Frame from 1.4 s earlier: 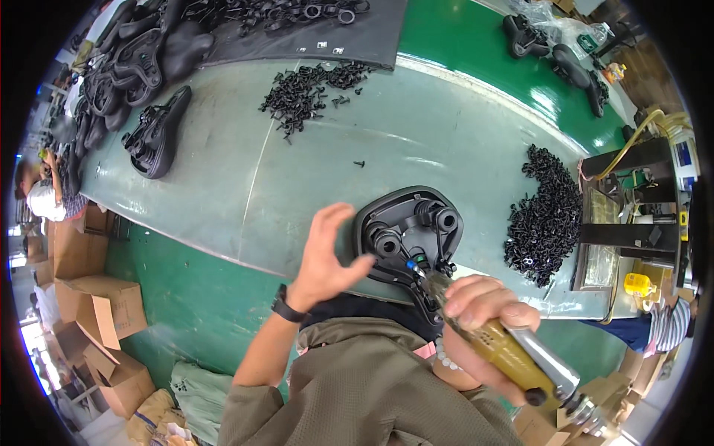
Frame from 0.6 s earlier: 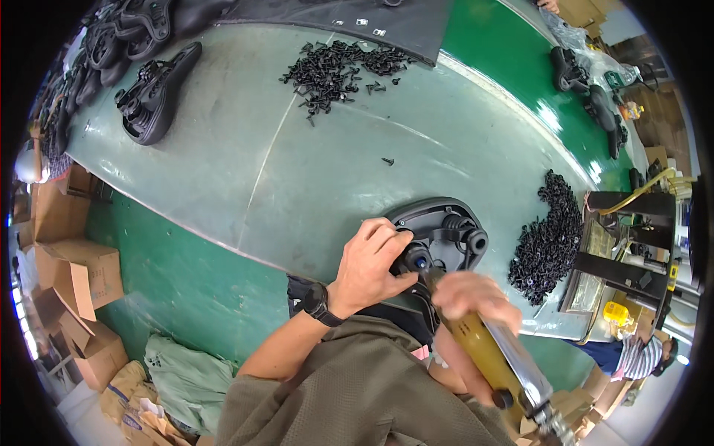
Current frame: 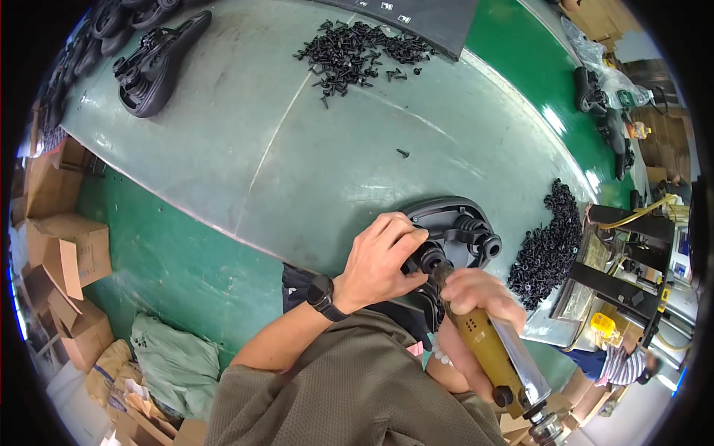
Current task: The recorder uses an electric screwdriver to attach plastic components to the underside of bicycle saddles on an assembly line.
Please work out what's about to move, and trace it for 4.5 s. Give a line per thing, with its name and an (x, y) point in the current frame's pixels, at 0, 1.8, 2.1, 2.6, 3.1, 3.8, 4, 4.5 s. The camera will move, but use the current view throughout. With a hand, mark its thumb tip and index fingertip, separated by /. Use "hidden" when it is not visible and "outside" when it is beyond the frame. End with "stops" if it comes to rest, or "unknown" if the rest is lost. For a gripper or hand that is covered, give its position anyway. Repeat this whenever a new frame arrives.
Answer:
yellow powered screwdriver: (489, 346) (553, 378) (553, 385) (556, 338) (551, 281) (552, 312) (554, 326) (535, 337)
black bicycle saddle: (446, 243) (479, 265) (479, 265) (466, 269) (501, 265) (659, 154) stops
small black screw: (403, 153) (450, 302) hidden hidden hidden hidden hidden hidden
left hand: (415, 267)/(426, 236) (450, 317)/(459, 295) (473, 289)/(469, 243) (457, 251)/(477, 233) (453, 247)/(475, 229) (412, 78)/(413, 72) (421, 83)/(419, 76) (436, 265)/(446, 252)
right hand: (476, 411)/(501, 303) (552, 424)/(580, 357) (547, 435)/(588, 366) (535, 399)/(569, 301) (544, 293)/(536, 244) (567, 350)/(559, 280) (562, 364)/(559, 295) (548, 380)/(557, 304)

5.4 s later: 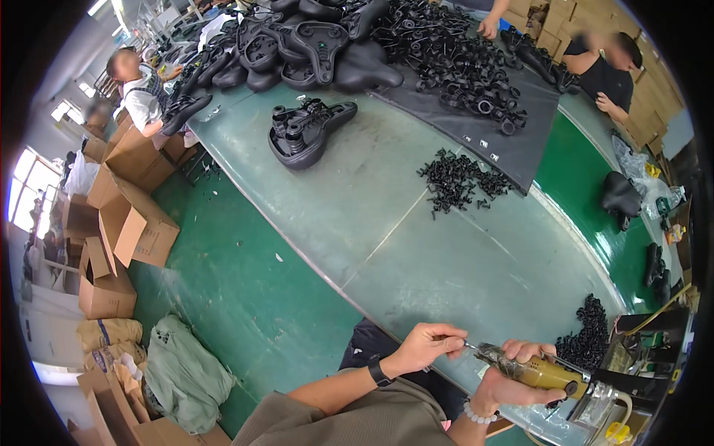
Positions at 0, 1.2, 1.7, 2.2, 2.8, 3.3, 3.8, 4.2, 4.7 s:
yellow powered screwdriver: (538, 372) (553, 420) (542, 413) (516, 363) (544, 412) (555, 412) (564, 406) (568, 368) (554, 339)
black bicycle saddle: (306, 133) (450, 299) (489, 322) (491, 314) (484, 327) (484, 327) (484, 327) (484, 337) (487, 338)
left hand: (458, 345)/(466, 335) (422, 271)/(428, 254) (466, 342)/(471, 299) (469, 331)/(474, 304) (431, 218)/(427, 210) (474, 366)/(483, 355) (493, 342)/(493, 315) (491, 327)/(510, 312) (492, 324)/(511, 312)
right hand: (566, 396)/(547, 344) outside/(567, 399) outside/(555, 391) (490, 381)/(506, 330) outside/(548, 382) outside/(565, 389) outside/(579, 383) (564, 402)/(571, 339) (561, 354)/(547, 309)

